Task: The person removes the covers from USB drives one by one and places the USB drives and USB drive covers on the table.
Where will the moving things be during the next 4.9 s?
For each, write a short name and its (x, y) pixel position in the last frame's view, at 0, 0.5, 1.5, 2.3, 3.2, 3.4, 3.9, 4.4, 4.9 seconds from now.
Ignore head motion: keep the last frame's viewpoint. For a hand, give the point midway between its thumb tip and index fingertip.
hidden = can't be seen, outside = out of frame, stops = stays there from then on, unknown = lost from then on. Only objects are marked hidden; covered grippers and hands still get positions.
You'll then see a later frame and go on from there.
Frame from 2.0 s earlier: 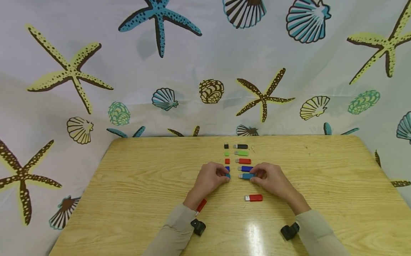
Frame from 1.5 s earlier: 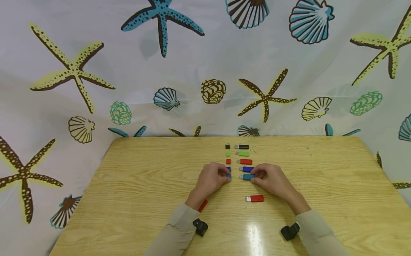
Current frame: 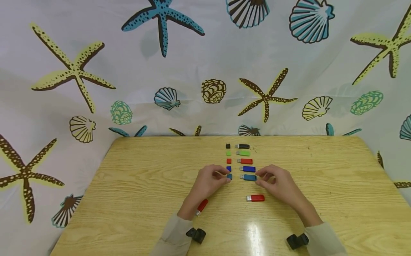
red USB drive: (257, 198) (257, 198) (255, 199) (251, 193) (250, 191) (250, 191) (249, 192) (249, 194) (249, 195)
clear USB cover: (249, 198) (249, 198) (247, 199) (243, 193) (240, 190) (240, 190) (240, 191) stops
left hand: (217, 172) (219, 173) (226, 183) (232, 187) (230, 184) (229, 184) (229, 185) stops
right hand: (240, 174) (241, 180) (240, 192) (238, 188) (236, 185) (236, 186) (236, 187) stops

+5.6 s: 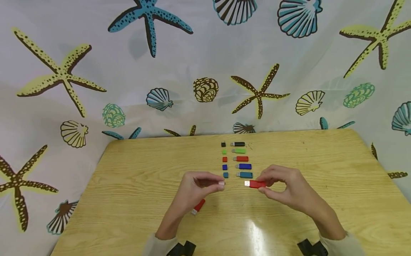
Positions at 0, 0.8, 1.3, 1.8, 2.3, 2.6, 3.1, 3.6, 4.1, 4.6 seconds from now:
red USB drive: (256, 184) (254, 181) (253, 181) (251, 181) (249, 181) (250, 181) (248, 181) (246, 181) stops
right hand: (242, 180) (240, 176) (239, 176) (236, 176) (235, 176) (235, 176) (234, 176) (233, 177) stops

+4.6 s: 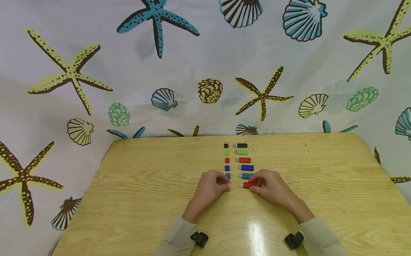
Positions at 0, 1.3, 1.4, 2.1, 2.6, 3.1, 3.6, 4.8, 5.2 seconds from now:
red USB drive: (203, 206) (203, 206) (203, 206) (203, 206) (203, 206) (200, 205) (201, 208) (218, 204) (227, 199)
clear USB cover: hidden hidden hidden hidden hidden (195, 211) (193, 210) (210, 205) (218, 199)
left hand: (218, 178) (216, 178) (215, 178) (208, 182) (198, 190) (191, 199) (188, 201) (202, 197) (210, 192)
right hand: (235, 180) (235, 180) (235, 179) (235, 176) (234, 177) (230, 180) (222, 184) (211, 195) (214, 192)

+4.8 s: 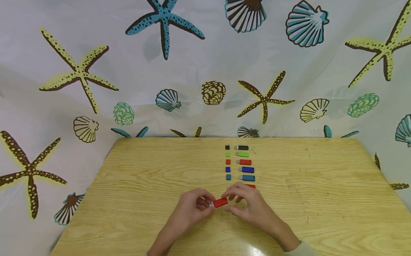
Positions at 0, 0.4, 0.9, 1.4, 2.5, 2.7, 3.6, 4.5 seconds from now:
red USB drive: (220, 203) (227, 198) (234, 191) (238, 188) (241, 194) (250, 192) stops
clear USB cover: (211, 205) (219, 199) (225, 190) (229, 188) (231, 194) (224, 189) (225, 190) (226, 194)
left hand: (203, 197) (211, 192) (215, 183) (219, 181) (221, 187) (215, 183) (215, 184) (216, 187)
right hand: (211, 195) (215, 193) (220, 184) (223, 181) (226, 189) (235, 187) (236, 186) (238, 185)

